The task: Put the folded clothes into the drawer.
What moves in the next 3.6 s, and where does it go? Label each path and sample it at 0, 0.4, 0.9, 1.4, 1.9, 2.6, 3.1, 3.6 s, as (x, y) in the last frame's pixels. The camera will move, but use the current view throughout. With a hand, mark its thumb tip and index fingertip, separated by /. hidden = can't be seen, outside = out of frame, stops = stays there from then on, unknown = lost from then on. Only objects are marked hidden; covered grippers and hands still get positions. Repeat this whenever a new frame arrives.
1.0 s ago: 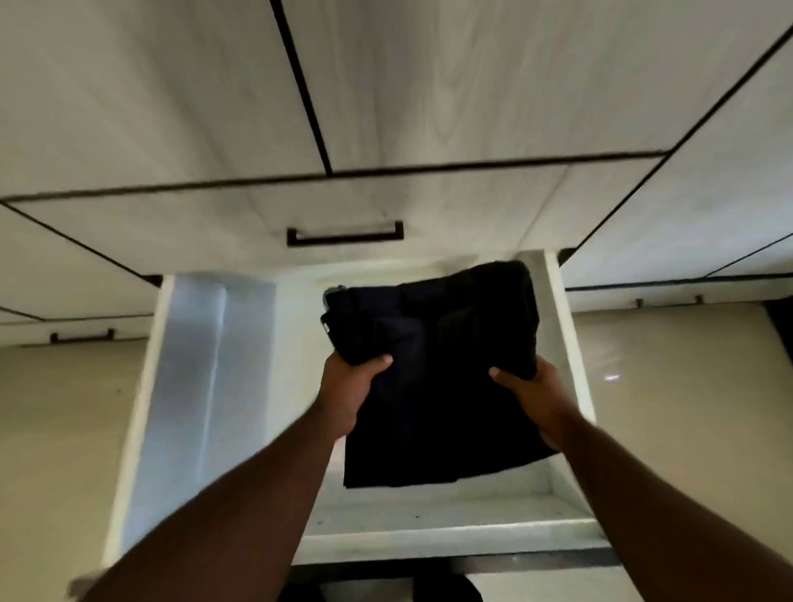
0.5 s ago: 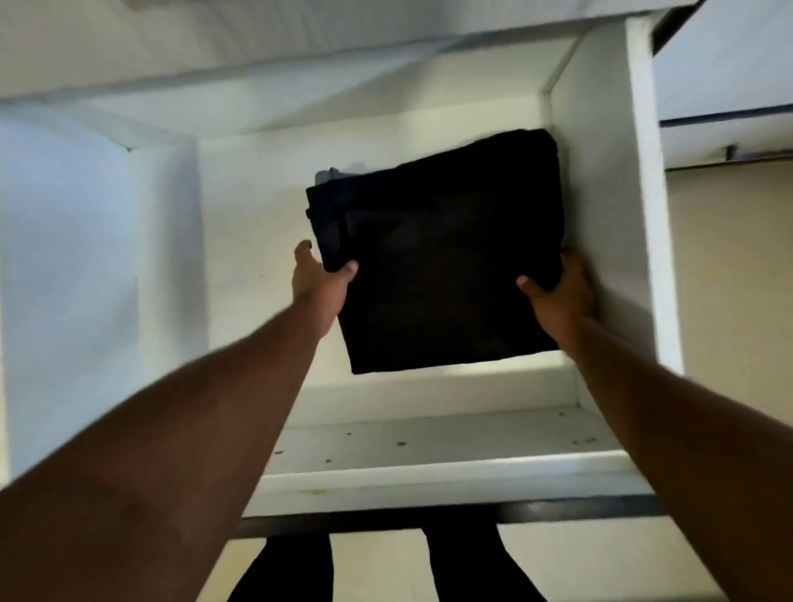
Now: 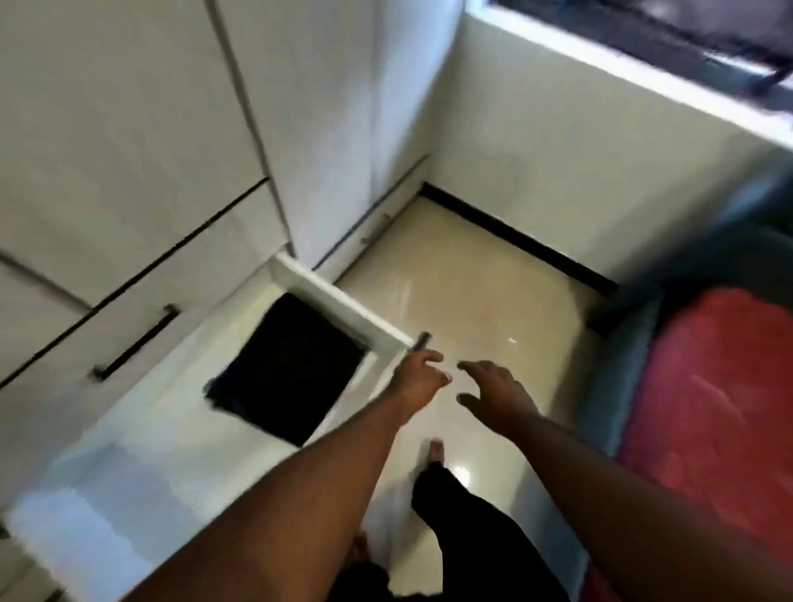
folded black shorts stack: hidden outside outside outside outside (235, 476) (183, 499) (183, 499)
white wardrobe drawer: (217, 434) (217, 434) (217, 434) (217, 434) (217, 434) (217, 434) (217, 434) (154, 451)
left hand: (450, 385)/(442, 368) outside outside outside outside (202, 501)/(206, 487) (212, 503)/(174, 507) (265, 511)/(250, 476)
right hand: (458, 394)/(458, 359) outside outside outside outside (275, 449)/(273, 423) (253, 472)/(246, 453) (303, 457)/(261, 460)

